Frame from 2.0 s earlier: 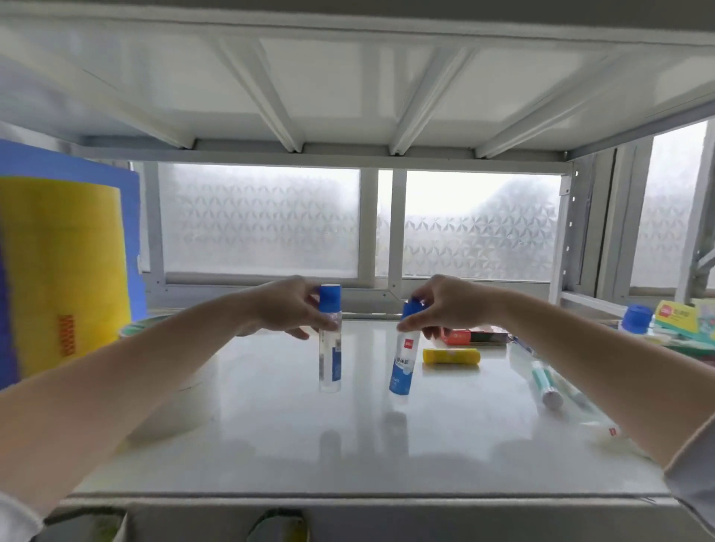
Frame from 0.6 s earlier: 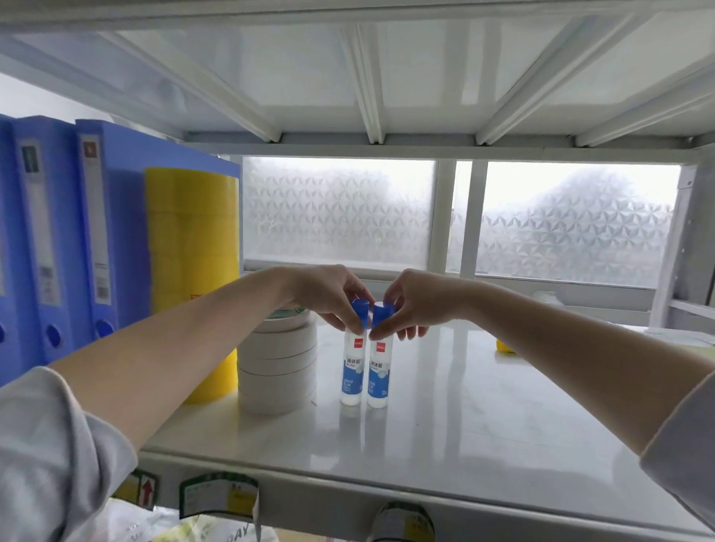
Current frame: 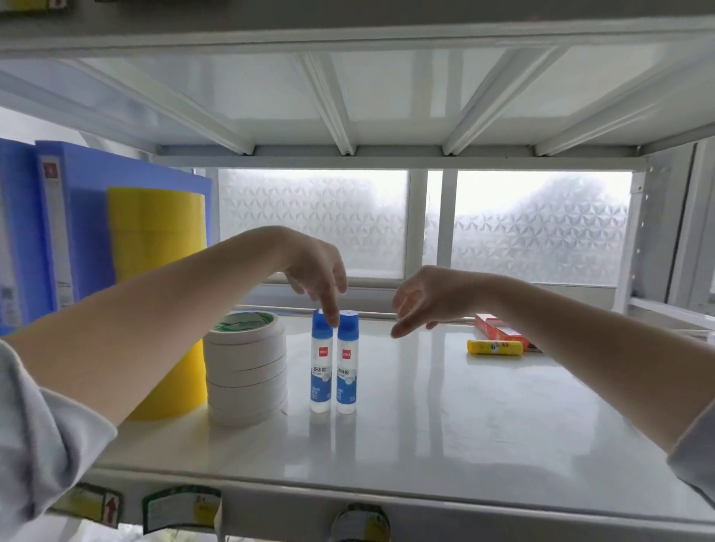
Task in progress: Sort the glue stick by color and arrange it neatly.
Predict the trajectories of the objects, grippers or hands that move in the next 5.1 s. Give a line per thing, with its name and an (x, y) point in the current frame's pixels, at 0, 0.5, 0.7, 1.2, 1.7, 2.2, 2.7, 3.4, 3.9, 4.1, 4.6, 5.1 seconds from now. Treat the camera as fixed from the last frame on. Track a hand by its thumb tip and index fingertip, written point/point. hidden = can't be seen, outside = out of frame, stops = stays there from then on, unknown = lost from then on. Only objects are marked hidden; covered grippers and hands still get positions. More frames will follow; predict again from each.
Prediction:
yellow glue stick: (495, 348) (495, 348) (495, 348) (495, 348) (495, 348) (508, 347) (516, 347) (499, 357) (422, 382) (414, 379) stops
yellow glue stick: hidden hidden hidden hidden hidden hidden hidden hidden hidden outside (471, 378) (451, 386)
left hand: (341, 320)/(347, 293) (328, 350)/(332, 335) (329, 348)/(335, 335) (367, 311)/(373, 281) (524, 354)/(512, 332) (495, 355)/(486, 346) (500, 354)/(496, 355) (512, 364)/(505, 348) (434, 391)/(419, 361) (427, 388)/(410, 356) (423, 395)/(410, 374) (419, 404)/(408, 374)
right hand: (391, 333)/(394, 311) (342, 372)/(342, 351) (342, 373)/(339, 351) (436, 357)/(429, 330) (683, 385)/(660, 356) outside outside outside outside outside (467, 344)/(466, 338) (438, 392)/(440, 370)

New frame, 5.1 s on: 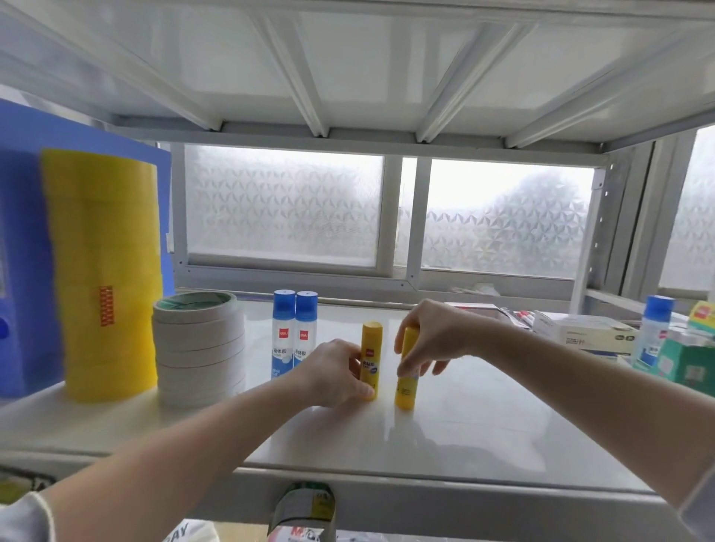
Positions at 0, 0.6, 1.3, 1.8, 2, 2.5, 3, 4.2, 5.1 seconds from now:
clear glue bottle with blue cap: (651, 333) (651, 333) (651, 333) (654, 328) (586, 254) (327, 293) (316, 344) (329, 344) (329, 344)
yellow glue stick: (408, 368) (393, 362) stops
left hand: (377, 386)/(369, 357) (382, 387)/(377, 365) (379, 318)/(383, 307) (358, 296)/(365, 282) (332, 282)/(341, 265) (293, 314)/(301, 284) (296, 321)/(306, 291) (491, 337)/(498, 312) (630, 414)/(622, 407)
right hand: (395, 373)/(399, 352) (381, 390)/(392, 353) (641, 294)/(646, 278) (642, 310)/(637, 304) (574, 233)/(590, 225) (331, 259)/(342, 254) (311, 312)/(318, 302) (598, 332)/(585, 311) (645, 425)/(626, 409)

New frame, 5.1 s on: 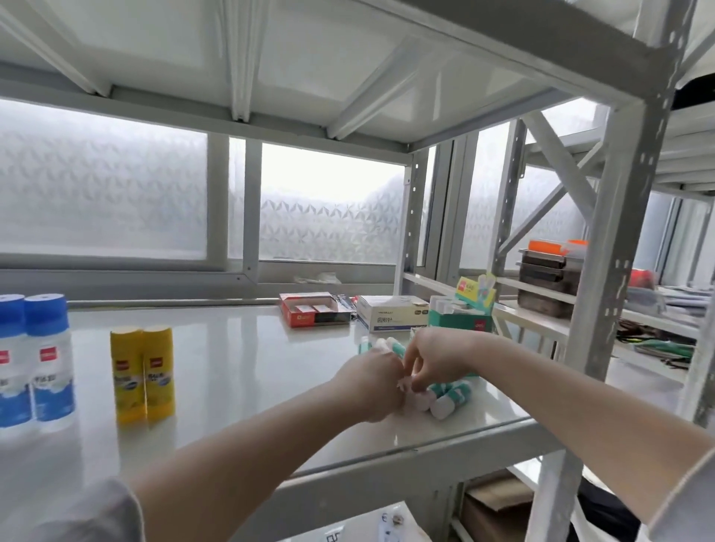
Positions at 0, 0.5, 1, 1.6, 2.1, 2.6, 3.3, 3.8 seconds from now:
small white glue stick: (404, 386) (300, 341) (288, 348) (258, 363) (250, 374) (244, 375) (222, 376) (220, 374)
small white glue stick: (383, 351) (383, 349) (347, 308) (301, 348) (277, 358) (259, 373) (242, 373) (236, 372)
left hand: (398, 381)/(398, 375) (314, 320)/(311, 349) (289, 352)/(299, 347) (269, 368)/(266, 349) (264, 366)/(260, 329) (247, 358)/(257, 344) (233, 361)/(256, 328) (231, 359)/(253, 327)
right hand: (409, 387)/(401, 376) (391, 343)/(392, 329) (345, 312)/(342, 298) (299, 356)/(293, 340) (278, 365)/(273, 350) (257, 381)/(260, 366) (243, 359)/(233, 342) (236, 358)/(221, 338)

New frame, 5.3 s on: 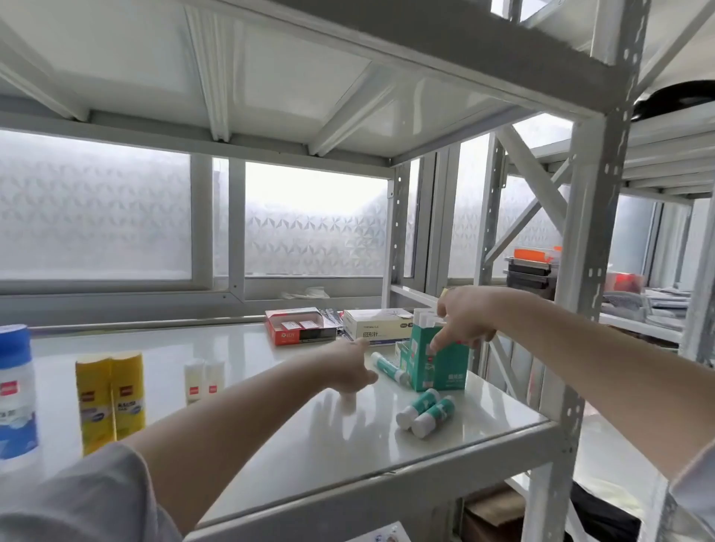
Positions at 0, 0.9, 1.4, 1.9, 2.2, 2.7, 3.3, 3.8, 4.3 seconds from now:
green glue stick display box: (437, 353) (441, 349) (409, 341) (328, 350) (316, 357) (312, 375) (307, 387) stops
green and white glue stick: (349, 397) hidden hidden hidden hidden hidden (202, 357) (244, 337) (301, 348)
green and white glue stick: (390, 369) (403, 368) (372, 381) (326, 415) (316, 428) (312, 434) (296, 356) (324, 334) (359, 319)
left hand: (378, 369)/(364, 337) (382, 374)/(392, 346) (349, 376)/(352, 367) (300, 415)/(298, 413) (285, 429)/(288, 422) (286, 437)/(288, 427) (297, 364)/(298, 351) (266, 269)/(276, 261) (328, 312)/(300, 251)
right hand: (430, 349)/(445, 325) (409, 336)/(435, 314) (411, 338)/(424, 334) (341, 341)/(376, 347) (331, 351)/(369, 355) (328, 369)/(368, 371) (316, 364)/(305, 332) (332, 325)/(350, 340) (314, 291)/(328, 303)

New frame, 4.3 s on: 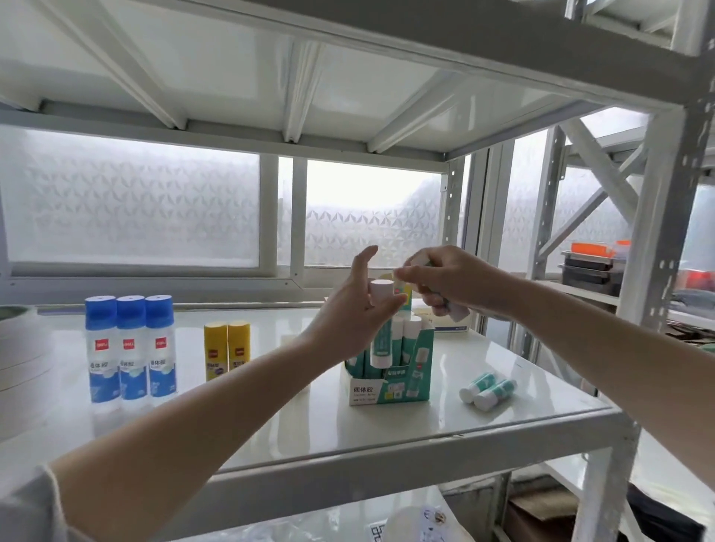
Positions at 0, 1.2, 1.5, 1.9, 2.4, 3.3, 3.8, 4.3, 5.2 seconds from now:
green and white glue stick: (382, 324) (398, 342) (398, 345) (397, 344) (395, 343) hidden hidden hidden hidden
green and white glue stick: (438, 300) (424, 305) (450, 295) (419, 295) (366, 319) (377, 335) (374, 350) (384, 347) (383, 353)
green and white glue stick: (495, 394) (495, 394) (495, 394) (495, 394) (494, 394) (421, 280) (400, 335) (403, 348) (402, 352)
left hand: (406, 294)/(380, 241) (413, 336)/(409, 305) (412, 319)/(402, 285) (430, 299)/(413, 262) (375, 322)/(376, 301) (383, 334)/(372, 310) (383, 333)/(377, 315) (394, 334)/(388, 317) (393, 337)/(399, 325)
right hand: (394, 275)/(406, 286) (403, 330)/(422, 322) (407, 269)/(414, 295) (394, 244)/(381, 291) (505, 396)/(489, 389) (417, 293)/(414, 244) (400, 316)/(398, 311) (390, 331)/(397, 327) (390, 336)/(385, 332)

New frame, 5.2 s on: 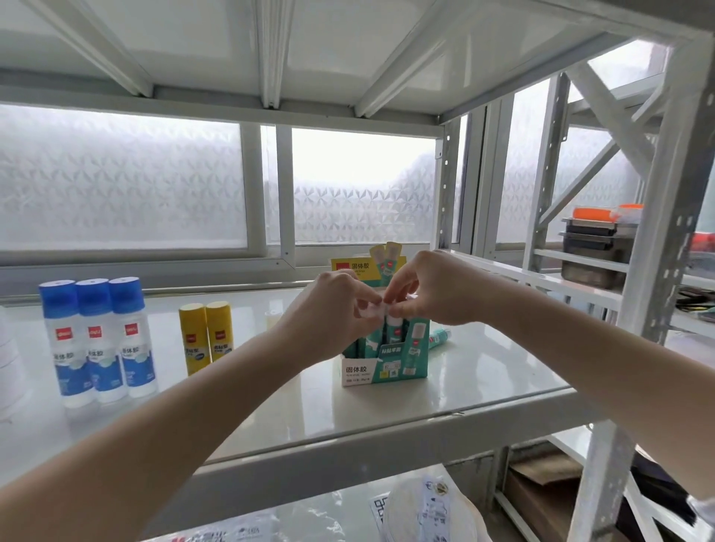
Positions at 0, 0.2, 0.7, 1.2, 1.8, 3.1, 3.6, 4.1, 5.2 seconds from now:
green and white glue stick: (438, 338) (438, 338) (438, 338) (436, 337) (377, 224) (346, 288) (354, 330) stops
left hand: (385, 313)/(392, 299) (397, 307)/(386, 306) (393, 315)/(380, 310) (385, 324)/(368, 298) (344, 346)/(337, 320) (354, 264)/(349, 249) (374, 311)/(364, 303) (378, 326)/(368, 297) (369, 321)/(378, 297)
right hand: (382, 311)/(377, 308) (383, 311)/(378, 309) (407, 266)/(403, 263) (443, 337)/(421, 321) (384, 237)/(381, 229) (367, 311)/(379, 298) (357, 314)/(370, 309) (398, 324)/(385, 305) (378, 317)/(374, 301)

